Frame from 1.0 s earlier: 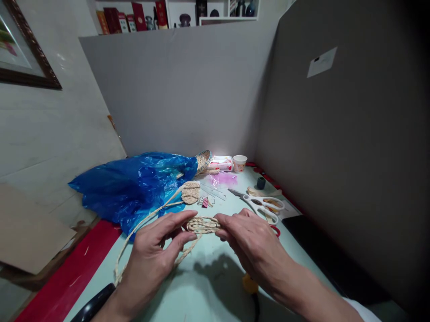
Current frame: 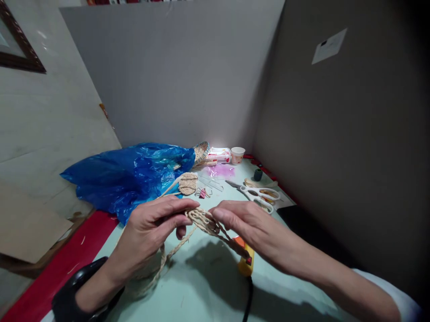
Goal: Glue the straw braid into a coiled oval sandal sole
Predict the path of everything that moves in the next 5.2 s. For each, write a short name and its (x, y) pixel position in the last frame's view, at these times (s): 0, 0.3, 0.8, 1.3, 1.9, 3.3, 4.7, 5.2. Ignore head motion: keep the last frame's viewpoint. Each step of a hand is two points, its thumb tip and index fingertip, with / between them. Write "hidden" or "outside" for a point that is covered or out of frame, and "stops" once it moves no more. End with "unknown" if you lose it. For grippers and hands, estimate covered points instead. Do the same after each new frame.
coiled straw braid sole: (207, 224) (212, 239) (206, 235) (201, 219) (204, 212) (217, 216) (212, 221) (220, 218)
left hand: (187, 215)/(199, 207) (191, 217)/(203, 211) (196, 212)/(207, 200) (193, 200)/(198, 196) (201, 206)/(204, 186) (217, 226)/(217, 231) (217, 224)/(215, 219) (217, 231)/(221, 238)
right hand: (213, 206)/(216, 233) (210, 224)/(222, 245) (198, 227)/(215, 243) (197, 212)/(205, 228) (203, 198)/(203, 202) (220, 193)/(222, 197) (214, 200)/(218, 203) (224, 195)/(227, 197)

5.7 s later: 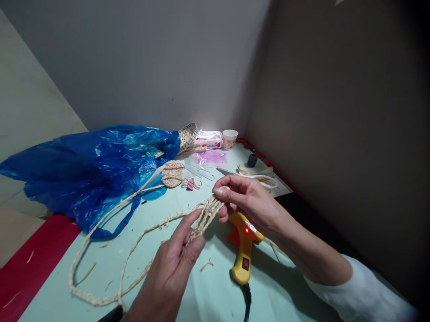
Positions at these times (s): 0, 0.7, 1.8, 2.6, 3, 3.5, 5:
coiled straw braid sole: (206, 217) (203, 213) (202, 214) (201, 215) (200, 216) (206, 224) (191, 246)
left hand: (202, 232)/(201, 213) (200, 229)/(202, 220) (193, 232)/(200, 224) (192, 229)/(199, 220) (196, 224)/(197, 229) (201, 227)/(199, 235) (183, 247)/(190, 245)
right hand: (213, 190)/(216, 193) (210, 191)/(214, 195) (209, 192)/(211, 197) (208, 196)/(210, 201) (207, 196)/(209, 200) (198, 237)/(192, 222) (193, 246)/(189, 245)

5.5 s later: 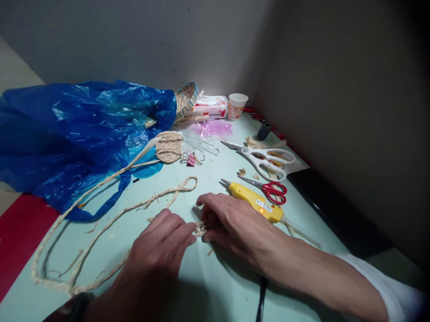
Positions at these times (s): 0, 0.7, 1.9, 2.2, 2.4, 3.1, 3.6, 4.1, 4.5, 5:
coiled straw braid sole: (200, 229) (209, 226) (212, 225) (212, 225) (212, 224) (208, 228) (203, 230) (199, 230) (192, 235) (186, 237)
left hand: (191, 233)/(199, 232) (189, 233)/(197, 228) (189, 232)/(202, 226) (190, 232)/(204, 221) (192, 231)/(202, 227) (192, 229)/(202, 233) (190, 227)/(198, 227) (190, 232)/(196, 236) (181, 238)/(191, 243) (169, 245)/(174, 254)
right hand: (208, 231)/(202, 224) (329, 179)/(331, 196) (255, 260)/(225, 227) (253, 246)/(221, 226) (249, 220)/(227, 227) (225, 227)/(221, 226) (221, 229)/(220, 236) (209, 233)/(208, 235) (206, 245)/(205, 244) (202, 229)/(205, 238)

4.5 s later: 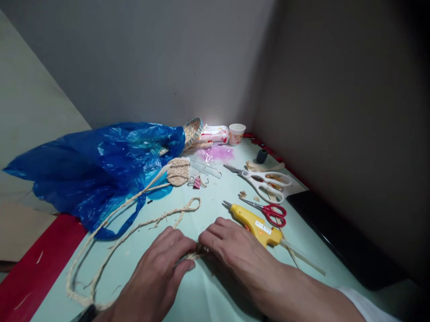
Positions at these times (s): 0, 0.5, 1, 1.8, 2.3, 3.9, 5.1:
coiled straw braid sole: (198, 254) (192, 255) (189, 259) (187, 254) (184, 253) (191, 245) (186, 291)
left hand: (188, 256)/(197, 263) (177, 262)/(181, 272) (171, 266)/(175, 276) (167, 251)/(174, 253) (166, 246)/(173, 245) (178, 232)/(177, 242) (167, 276)/(181, 273)
right hand: (210, 264)/(208, 263) (206, 249)/(209, 258) (207, 249)/(210, 259) (212, 256)/(210, 265) (209, 262)/(210, 272) (202, 274)/(204, 286) unknown

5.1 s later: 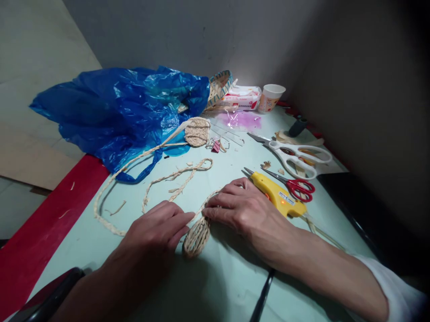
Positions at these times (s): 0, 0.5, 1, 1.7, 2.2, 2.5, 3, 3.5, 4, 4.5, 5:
coiled straw braid sole: (198, 234) (199, 231) (203, 212) (212, 210) (223, 212) (218, 212) (210, 213) (207, 213) (206, 214) (207, 216) (195, 213)
left hand: (182, 220)/(195, 220) (196, 240)/(194, 232) (177, 216)/(189, 209) (196, 212)/(203, 198) (211, 213)/(220, 214) (204, 215)/(211, 209) (190, 211)/(198, 209) (177, 212)/(197, 207) (182, 212)/(191, 207) (182, 212)/(194, 208) (180, 211)/(187, 201)

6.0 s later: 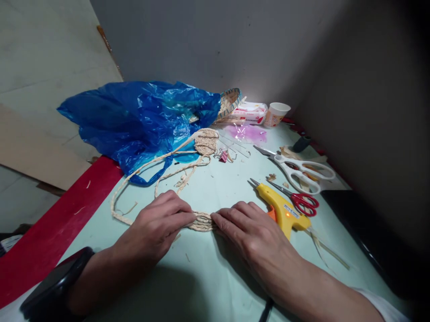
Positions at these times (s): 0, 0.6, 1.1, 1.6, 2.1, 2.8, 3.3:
coiled straw braid sole: (203, 222) (199, 221) (202, 221) (209, 222) (215, 221) (213, 223) (210, 217)
left hand: (182, 217)/(200, 220) (186, 216)/(191, 214) (190, 214)/(193, 216) (194, 215)/(192, 215) (197, 219)/(198, 214) (200, 226)/(195, 228) (201, 222)/(190, 228)
right hand: (222, 228)/(211, 223) (221, 228)/(208, 220) (222, 224)/(219, 231) (259, 205)/(242, 207) (243, 222)/(244, 230) (248, 208)/(238, 205) (252, 198)/(242, 187)

